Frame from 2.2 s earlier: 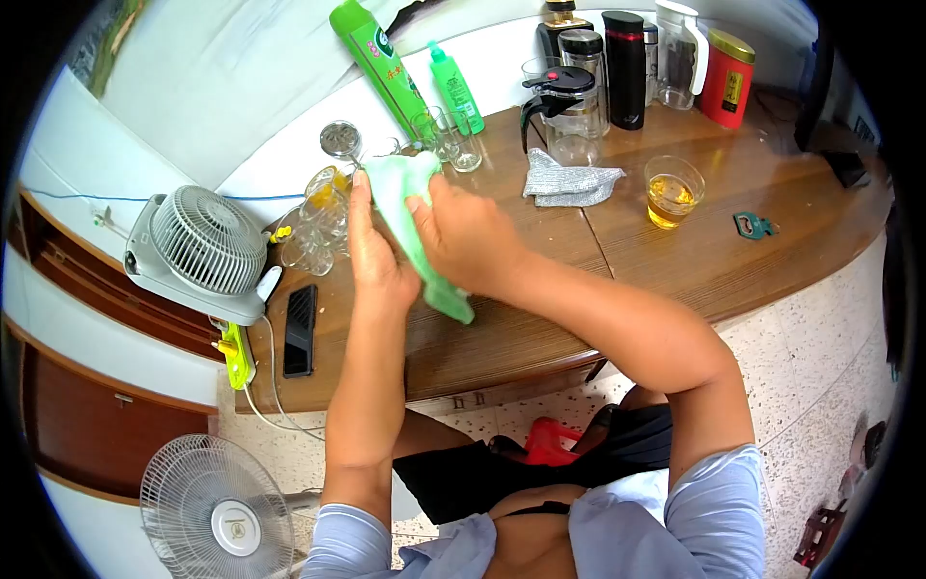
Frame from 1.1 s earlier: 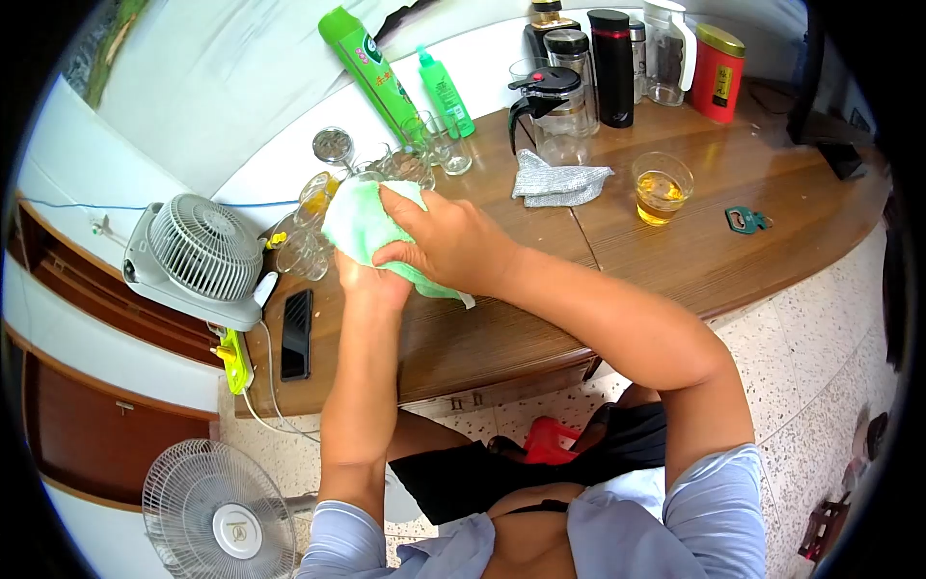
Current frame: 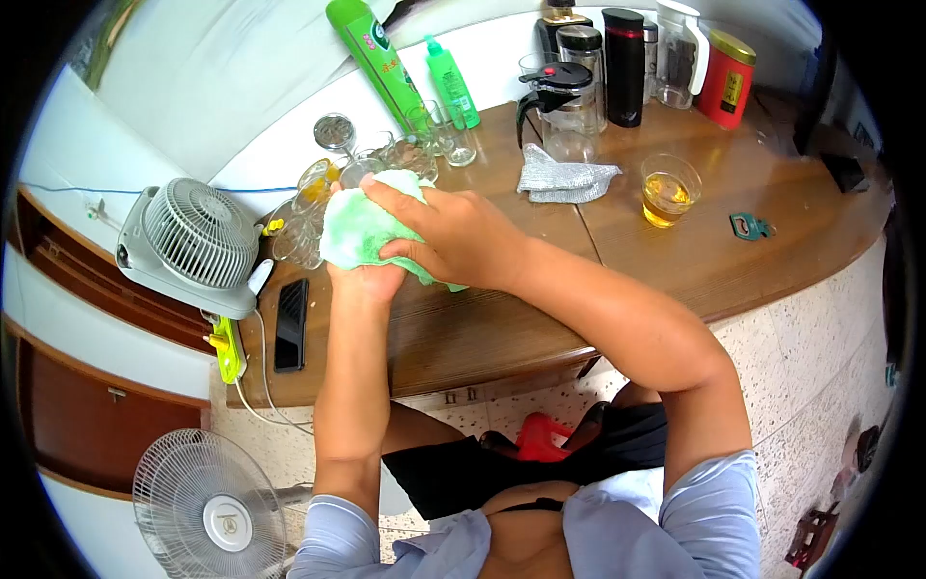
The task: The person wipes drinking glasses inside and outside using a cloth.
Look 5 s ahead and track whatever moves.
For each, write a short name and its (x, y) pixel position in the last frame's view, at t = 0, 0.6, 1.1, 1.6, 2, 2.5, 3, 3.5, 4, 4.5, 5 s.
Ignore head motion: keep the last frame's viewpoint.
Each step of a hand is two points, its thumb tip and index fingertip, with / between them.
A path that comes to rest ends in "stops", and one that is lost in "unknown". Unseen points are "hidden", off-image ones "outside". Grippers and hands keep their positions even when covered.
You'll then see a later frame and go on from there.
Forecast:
light green cloth: (369, 227) (432, 160) (430, 192) (467, 193) (444, 165) (461, 251) (470, 268) (472, 273) (467, 193) (464, 233) (448, 239)
clear drinking glass with small print: (359, 188) (437, 227) (408, 230) (425, 204) (417, 211) (412, 252) (407, 232) (424, 251) (399, 247) (408, 215) (407, 202)
left hand: (329, 192)/(368, 176) (397, 172)/(429, 156) (377, 166)/(425, 171) (461, 200)/(421, 130) (412, 190)/(395, 161) (399, 197)/(431, 187) (442, 252)/(415, 167) (437, 230)/(437, 185) (374, 190)/(427, 181) (438, 228)/(408, 167) (432, 231)/(411, 177)
right hand: (388, 250)/(373, 186) (427, 132)/(435, 140) (414, 174)/(408, 162) (441, 132)/(434, 156) (424, 144)/(436, 114) (454, 266)/(413, 236) (446, 273)/(431, 259) (453, 270)/(435, 264) (439, 173)/(432, 158) (422, 188)/(433, 213) (415, 211)/(414, 207)

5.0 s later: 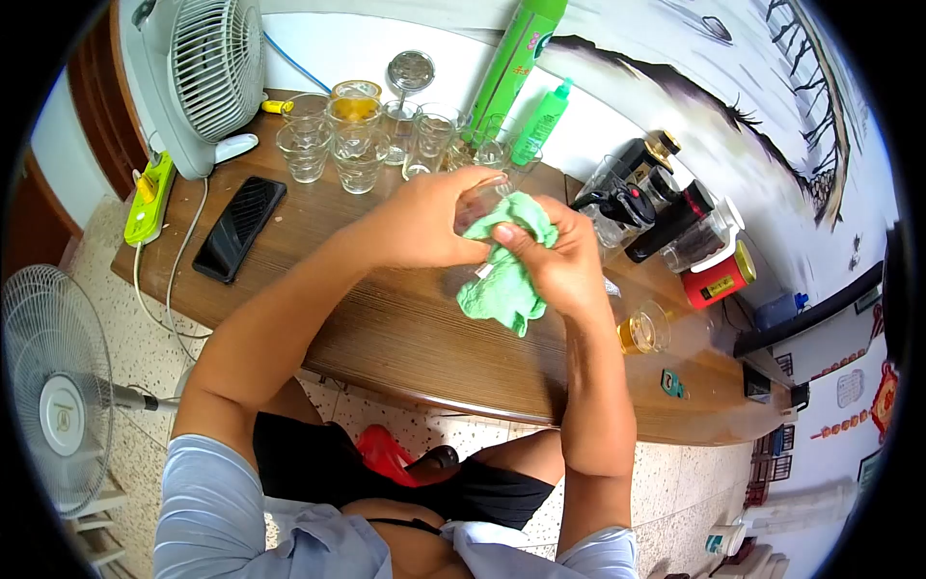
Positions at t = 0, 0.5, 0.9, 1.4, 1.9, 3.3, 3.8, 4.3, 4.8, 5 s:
light green cloth: (506, 272) (501, 276) (513, 285) (500, 271) (508, 274) (517, 267) (500, 232) (495, 198) (510, 230) (529, 215)
clear drinking glass with small print: (479, 207) (488, 194) (470, 223) (488, 203) (487, 204) (483, 246) (460, 244) (447, 229) (468, 226) (468, 224)
left hand: (485, 250)/(496, 188) (470, 211)/(490, 161) (475, 270)/(502, 225) (459, 230)/(497, 174) (463, 230)/(494, 163) (503, 184)/(520, 209) (475, 191)/(491, 210) (462, 165)/(486, 183) (476, 167)/(511, 191) (474, 169)/(509, 190)
right hand: (496, 227)/(493, 221) (493, 219)/(480, 219) (504, 247)/(491, 235) (494, 215)/(485, 217) (506, 211)/(491, 209) (526, 205)/(540, 184) (493, 225)/(508, 203) (459, 244)/(476, 230) (513, 215)/(544, 195) (496, 225)/(528, 205)

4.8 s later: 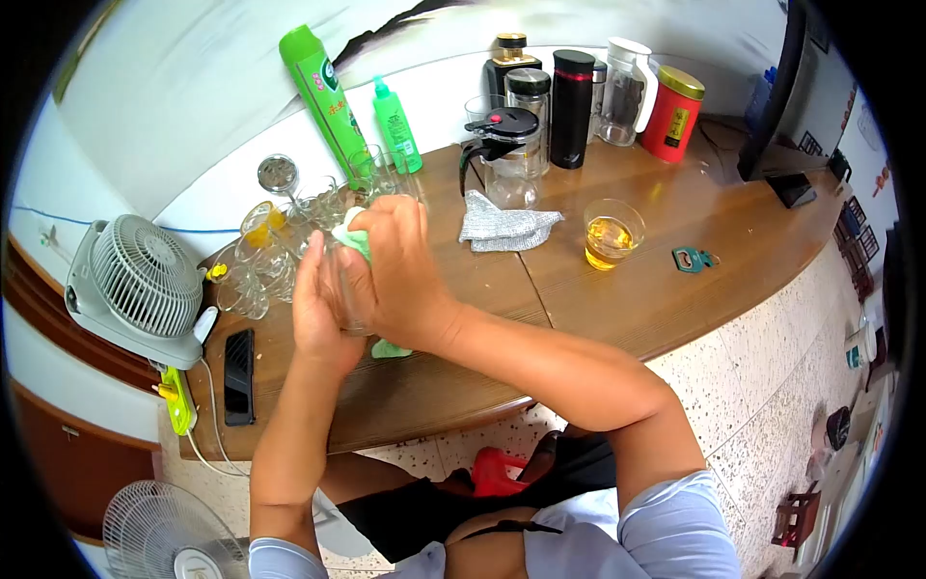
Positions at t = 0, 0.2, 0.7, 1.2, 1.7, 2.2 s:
light green cloth: (365, 268) (370, 244) (402, 279) (346, 254) (370, 278) (396, 311)
clear drinking glass with small print: (346, 284) (344, 282) (380, 288) (321, 266) (339, 273) (355, 279)
left hand: (312, 240)/(362, 227) (313, 243)/(359, 228) (336, 242)/(397, 236) (276, 231)/(329, 224) (295, 236)/(353, 232) (330, 230)/(363, 233)
right hand: (352, 258)/(357, 223) (343, 278)/(344, 247) (389, 201)/(390, 199) (332, 290)/(352, 245) (351, 239)/(350, 255) (486, 228)/(517, 146)

